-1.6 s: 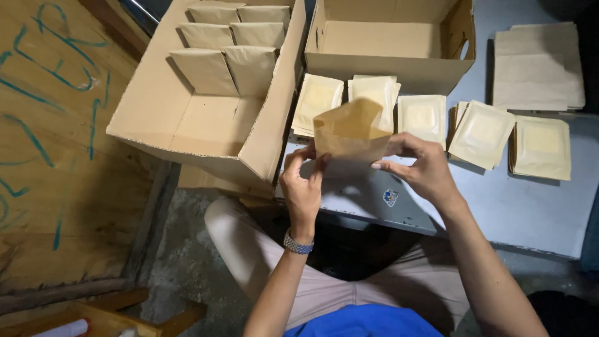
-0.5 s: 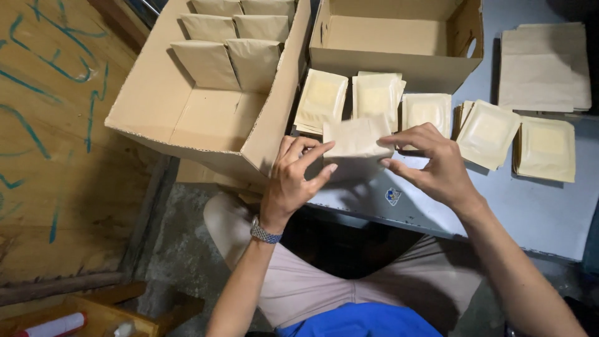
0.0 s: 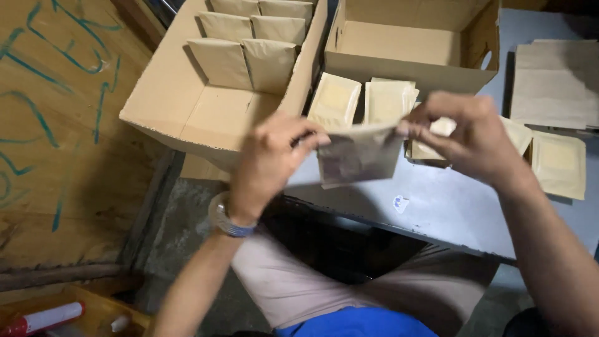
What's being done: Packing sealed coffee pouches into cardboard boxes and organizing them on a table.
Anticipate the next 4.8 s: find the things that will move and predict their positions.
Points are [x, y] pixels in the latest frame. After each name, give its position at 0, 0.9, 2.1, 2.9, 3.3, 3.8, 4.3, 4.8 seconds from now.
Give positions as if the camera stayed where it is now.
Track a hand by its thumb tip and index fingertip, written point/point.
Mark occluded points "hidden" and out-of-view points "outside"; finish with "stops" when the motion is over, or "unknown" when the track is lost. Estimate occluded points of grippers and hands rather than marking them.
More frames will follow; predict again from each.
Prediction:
brown paper bag: [360, 154] [260, 88] [259, 92] [260, 91] [264, 71] stops
brown paper bag: [559, 84] [559, 84] [559, 84] [559, 84] [559, 84] [559, 84] [559, 84] [576, 69]
left hand: [326, 142]/[322, 130] [216, 65]/[223, 66] [234, 74]/[230, 91] [236, 93]/[243, 68] [214, 89]/[223, 51] [240, 77]/[251, 43] [327, 172]/[339, 155] [308, 181]/[317, 165]
right hand: [404, 133]/[405, 130] [282, 72]/[282, 67] [272, 91]/[275, 80] [274, 91]/[286, 78] [298, 13]/[295, 26] [467, 29]/[467, 29] [515, 90]/[548, 90] [555, 90]/[560, 87]

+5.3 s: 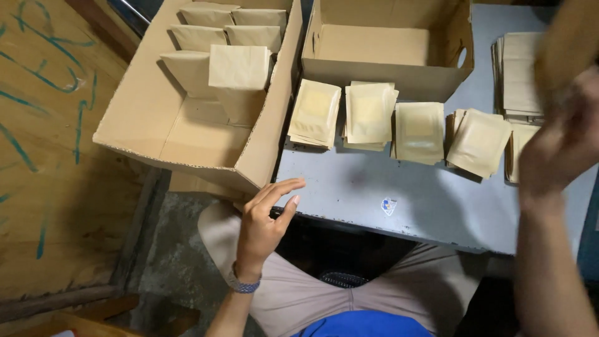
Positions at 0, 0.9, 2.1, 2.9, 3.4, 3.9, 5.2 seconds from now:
brown paper bag: [571, 51] [364, 188] [342, 196] stops
bunch of sealed coffee pouches: [370, 113] [370, 113] [361, 104] [377, 106] [360, 166] [350, 172] [307, 188]
left hand: [297, 196]/[302, 183] [324, 211]/[323, 197] [319, 215]/[318, 201] [312, 210]/[312, 199] [355, 192]/[349, 157] [364, 189]/[341, 169] [288, 167]/[313, 169]
right hand: [566, 101]/[559, 83] [474, 179]/[477, 139] [339, 111]/[378, 89] [359, 115]/[397, 82] [354, 180]/[359, 122] [345, 158]/[357, 127] [324, 200]/[320, 193]

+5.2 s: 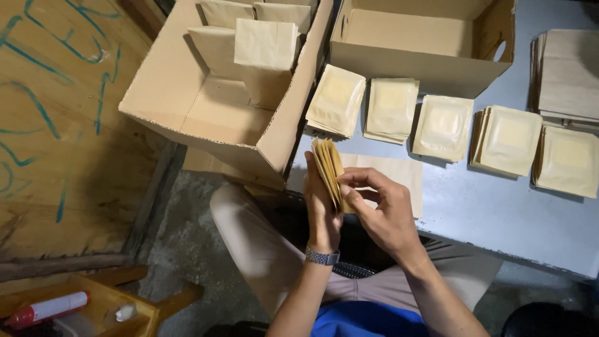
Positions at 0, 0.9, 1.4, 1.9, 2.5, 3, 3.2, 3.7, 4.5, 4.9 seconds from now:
brown paper bag: [382, 178] [382, 178] [382, 178] [382, 178] [366, 201] [361, 192] [378, 188] [393, 183] [391, 173] [390, 180]
bunch of sealed coffee pouches: [328, 173] [326, 174] [330, 178] [348, 178] [482, 210] [496, 214] stops
left hand: [308, 151]/[333, 155] [308, 158]/[329, 160] [309, 161]/[332, 164] [331, 182]/[321, 166] [339, 212]/[359, 196] [359, 199]/[347, 196] [346, 186]/[301, 164] [329, 193]/[314, 174] [333, 180]/[324, 177] [338, 183]/[326, 170]
right hand: [343, 187]/[340, 179] [336, 192]/[336, 180] [340, 190]/[342, 185] [361, 188]/[380, 155] [493, 211]/[519, 195] [412, 213]/[415, 189] [405, 196]/[415, 181] [425, 180]/[449, 179] [419, 199]/[425, 175] [427, 191]/[428, 186]

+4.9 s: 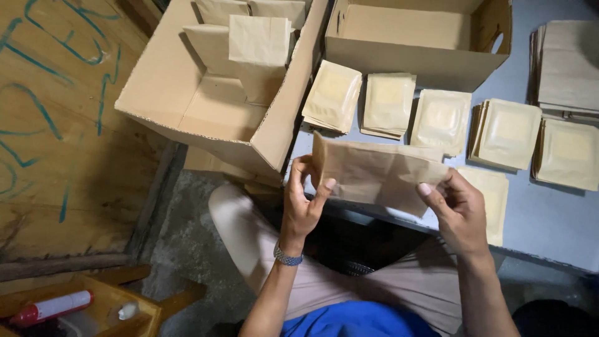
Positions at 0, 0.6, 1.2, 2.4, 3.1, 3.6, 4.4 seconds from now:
brown paper bag: [377, 174] [395, 186] [399, 194] [377, 177] [354, 155] [354, 156] [347, 163]
bunch of sealed coffee pouches: [487, 203] [487, 203] [487, 203] [487, 203] [484, 208] [454, 201] [458, 209]
left hand: [332, 180]/[320, 168] [320, 175]/[312, 167] [339, 171]/[337, 158] [339, 169]/[340, 147] [320, 146]/[342, 131] [323, 147]/[343, 135] [331, 189]/[336, 165]
right hand: [423, 188]/[424, 183] [463, 217]/[427, 199] [423, 222]/[408, 197] [386, 213]/[372, 193] [473, 200]/[518, 198] [438, 203]/[482, 187] [460, 214]/[455, 178]

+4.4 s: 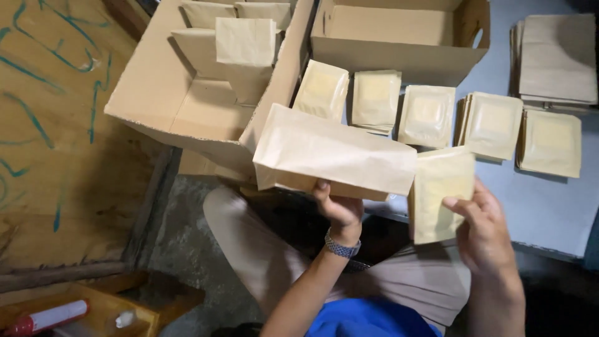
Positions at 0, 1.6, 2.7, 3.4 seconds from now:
brown paper bag: [335, 155] [381, 156] [376, 186] [345, 161]
left hand: [322, 182]/[327, 160] [330, 179]/[333, 148] [329, 174]/[372, 156] [327, 196]/[324, 188]
right hand: [447, 201]/[442, 168] [408, 210]/[407, 177] [398, 183]/[360, 167] [348, 160]/[346, 158]

